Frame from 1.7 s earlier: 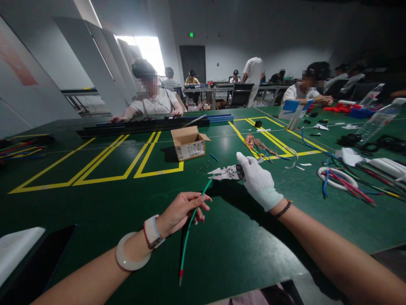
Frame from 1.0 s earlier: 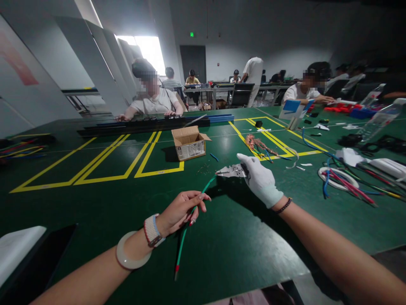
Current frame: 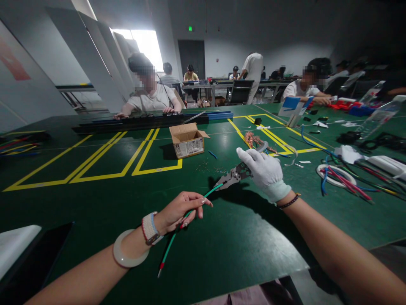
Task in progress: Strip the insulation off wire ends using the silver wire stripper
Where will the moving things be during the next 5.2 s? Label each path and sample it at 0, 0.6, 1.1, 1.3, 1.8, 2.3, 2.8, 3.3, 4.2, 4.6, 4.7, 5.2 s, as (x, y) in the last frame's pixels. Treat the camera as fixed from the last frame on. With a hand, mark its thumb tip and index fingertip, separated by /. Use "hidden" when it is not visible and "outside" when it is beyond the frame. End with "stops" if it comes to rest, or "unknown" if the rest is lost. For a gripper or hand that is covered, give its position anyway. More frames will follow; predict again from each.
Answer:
silver wire stripper: (238, 174) (238, 176) (243, 162) (239, 166) (236, 169) (236, 168) (229, 171) (230, 163) (239, 171) (239, 172) (240, 172) (236, 183)
green wire with red terminal: (181, 222) (184, 220) (183, 212) (183, 208) (182, 195) (182, 193) (180, 188) (189, 193) (188, 193) (188, 194) (188, 194) (186, 192)
left hand: (208, 200)/(210, 206) (207, 201)/(210, 209) (203, 189)/(208, 191) (202, 186)/(207, 187) (198, 184)/(203, 179) (198, 186)/(204, 177) (198, 179)/(204, 175) (203, 172)/(206, 170) (205, 182)/(210, 176) stops
right hand: (250, 162)/(238, 150) (244, 169)/(234, 161) (250, 167)/(242, 151) (245, 171)/(236, 157) (238, 174)/(229, 161) (243, 172)/(234, 158) (228, 181)/(223, 177) (234, 174)/(228, 168) (239, 176)/(230, 164) (237, 176)/(230, 169) (237, 176)/(231, 171) (233, 197)/(231, 198)

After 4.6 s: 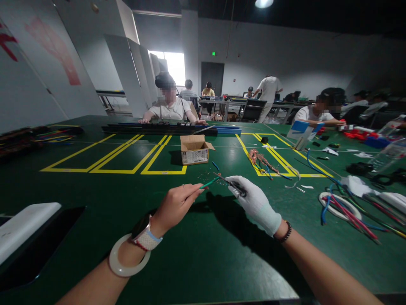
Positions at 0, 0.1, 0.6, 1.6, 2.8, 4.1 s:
silver wire stripper: (235, 186) (236, 186) (230, 195) (229, 197) (238, 189) (235, 192)
green wire with red terminal: (185, 197) (185, 198) (183, 195) (178, 183) (178, 196) (178, 199)
left hand: (201, 191)/(207, 187) (201, 192)/(207, 188) (199, 191)/(206, 186) (190, 177)/(195, 176) (199, 193)/(201, 191) (201, 197)/(203, 196)
right hand: (233, 189)/(227, 182) (232, 189)/(228, 184) (225, 207)/(223, 209) (228, 213)/(219, 203) (245, 190)/(239, 173) (243, 187)/(242, 185)

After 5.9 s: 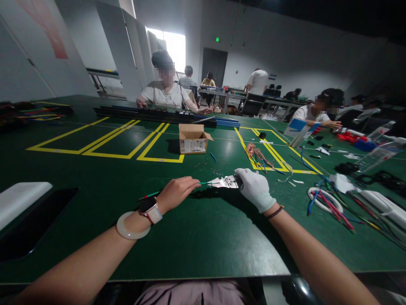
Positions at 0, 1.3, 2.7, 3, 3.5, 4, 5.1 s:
right hand: (240, 178)/(237, 173) (242, 178)/(234, 167) (242, 176)/(234, 163) (240, 176)/(234, 164) (239, 178)/(234, 172) (239, 178)/(233, 166) (232, 181)/(232, 164)

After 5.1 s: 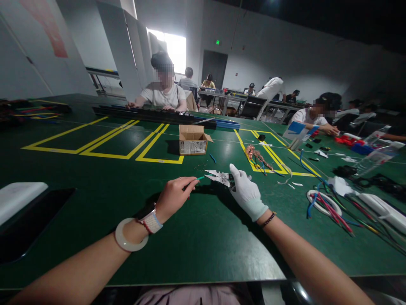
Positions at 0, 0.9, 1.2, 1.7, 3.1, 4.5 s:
green wire with red terminal: (178, 187) (179, 187) (179, 188) (179, 189) (188, 227) (194, 231)
left hand: (197, 182)/(200, 181) (197, 184)/(200, 183) (197, 183)/(201, 183) (198, 182)/(198, 192) (209, 196)/(212, 195) (212, 201)/(209, 202)
right hand: (232, 183)/(232, 166) (236, 184)/(231, 173) (237, 186)/(231, 176) (239, 184)/(232, 171) (239, 180)/(231, 166) (234, 180)/(229, 169)

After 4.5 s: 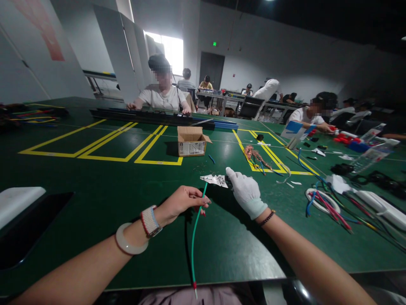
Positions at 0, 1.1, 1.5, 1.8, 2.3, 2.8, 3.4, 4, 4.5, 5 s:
silver wire stripper: (222, 181) (234, 186) (232, 185) (227, 192) (223, 197) (228, 190) (229, 183) (233, 182) stops
green wire with red terminal: (194, 232) (183, 214) (178, 196) (185, 190) (191, 189) (185, 192) (171, 188) (174, 189) stops
left hand: (211, 202)/(209, 202) (209, 198)/(210, 208) (202, 193)/(208, 190) (200, 195)/(209, 193) (202, 197)/(211, 197) (202, 194)/(210, 192) (197, 187)/(200, 185) (200, 189)/(202, 187) (201, 193)/(201, 193) (201, 194)/(200, 194)
right hand: (233, 180)/(228, 170) (238, 183)/(228, 174) (242, 181)/(231, 169) (235, 185)/(222, 174) (230, 187)/(217, 175) (233, 184)/(226, 176) (241, 180)/(233, 173) (242, 178)/(234, 170) stops

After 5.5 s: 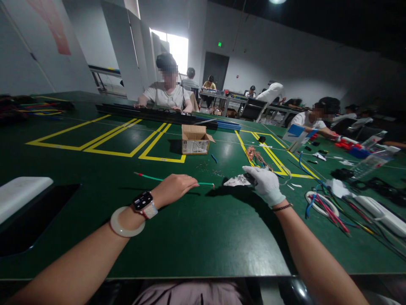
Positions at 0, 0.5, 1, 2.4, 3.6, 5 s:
silver wire stripper: (243, 180) (245, 171) (212, 148) (243, 164) (233, 173) (226, 180)
left hand: (198, 184)/(198, 185) (196, 180)/(196, 179) (195, 181)/(196, 181) (196, 179)/(199, 180) (195, 180)/(196, 178) (198, 177)/(204, 176)
right hand: (254, 176)/(245, 168) (256, 172)/(248, 165) (210, 153)/(210, 156) (236, 173)/(231, 167) (242, 180)/(245, 158) (224, 187)/(230, 196)

